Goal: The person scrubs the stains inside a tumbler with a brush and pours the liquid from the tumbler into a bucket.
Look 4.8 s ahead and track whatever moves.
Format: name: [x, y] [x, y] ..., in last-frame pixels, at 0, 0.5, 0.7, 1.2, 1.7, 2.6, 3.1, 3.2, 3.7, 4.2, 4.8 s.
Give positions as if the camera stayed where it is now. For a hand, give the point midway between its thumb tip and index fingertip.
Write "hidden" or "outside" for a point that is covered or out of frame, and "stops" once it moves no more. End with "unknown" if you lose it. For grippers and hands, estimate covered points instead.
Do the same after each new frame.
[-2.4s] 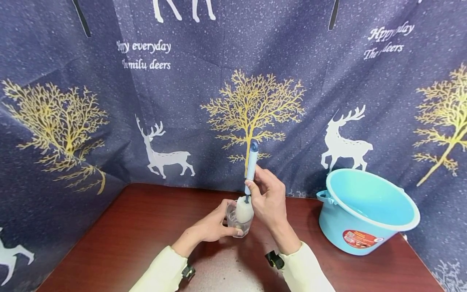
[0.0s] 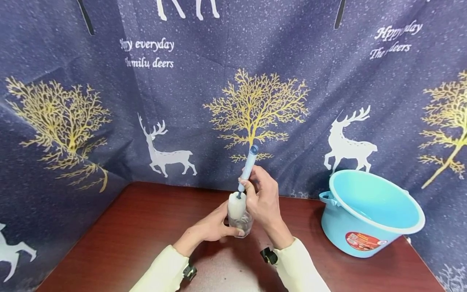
sponge brush with blue handle: [244, 181] [249, 180] [250, 179] [253, 179] [255, 179] [255, 181] [254, 181] [253, 181] [251, 182] [251, 180] [264, 174]
right hand: [240, 175] [247, 173] [248, 173] [250, 173] [252, 173] [252, 176] [249, 177] [248, 177] [247, 176] [250, 173] [263, 168]

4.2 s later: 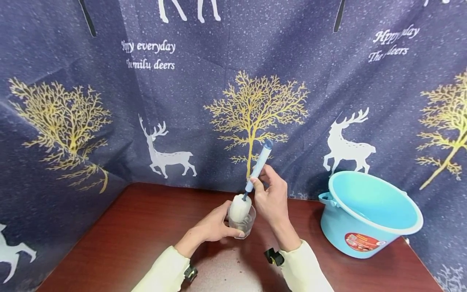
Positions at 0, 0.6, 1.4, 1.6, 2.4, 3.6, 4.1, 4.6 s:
sponge brush with blue handle: [252, 181] [264, 175] [274, 192] [275, 200] [273, 230] [271, 244] stops
right hand: [250, 174] [263, 169] [277, 173] [277, 181] [271, 211] [267, 228] stops

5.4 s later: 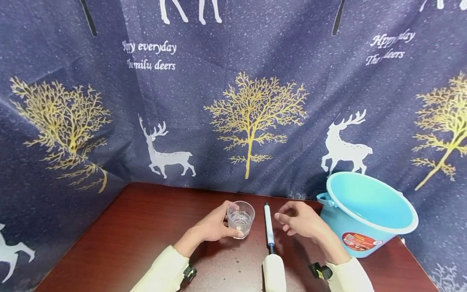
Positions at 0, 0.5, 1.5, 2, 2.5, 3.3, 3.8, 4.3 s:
clear glass tumbler: [240, 220] [240, 220] [241, 220] [241, 219] [240, 220] [241, 220] [245, 217] [255, 211]
left hand: [238, 223] [238, 223] [238, 223] [239, 223] [239, 223] [240, 222] [244, 219] [254, 213]
right hand: [277, 217] [299, 200] [415, 197] [426, 210] [417, 211] stops

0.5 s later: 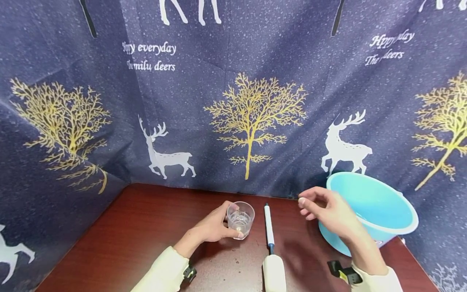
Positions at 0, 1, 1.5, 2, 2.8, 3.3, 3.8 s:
clear glass tumbler: [240, 221] [240, 220] [240, 220] [240, 220] [241, 220] [245, 217] [255, 211]
left hand: [238, 223] [238, 224] [239, 223] [239, 223] [240, 222] [244, 219] [254, 213]
right hand: [299, 200] [414, 197] [426, 210] [416, 211] stops

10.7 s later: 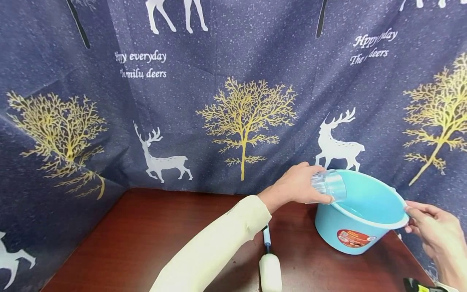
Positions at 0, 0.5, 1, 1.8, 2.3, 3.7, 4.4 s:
clear glass tumbler: [329, 187] [330, 187] [333, 186] [336, 186] [336, 186] [325, 189] [316, 191]
left hand: [330, 185] [330, 185] [334, 186] [336, 187] [335, 186] [325, 185] [318, 188]

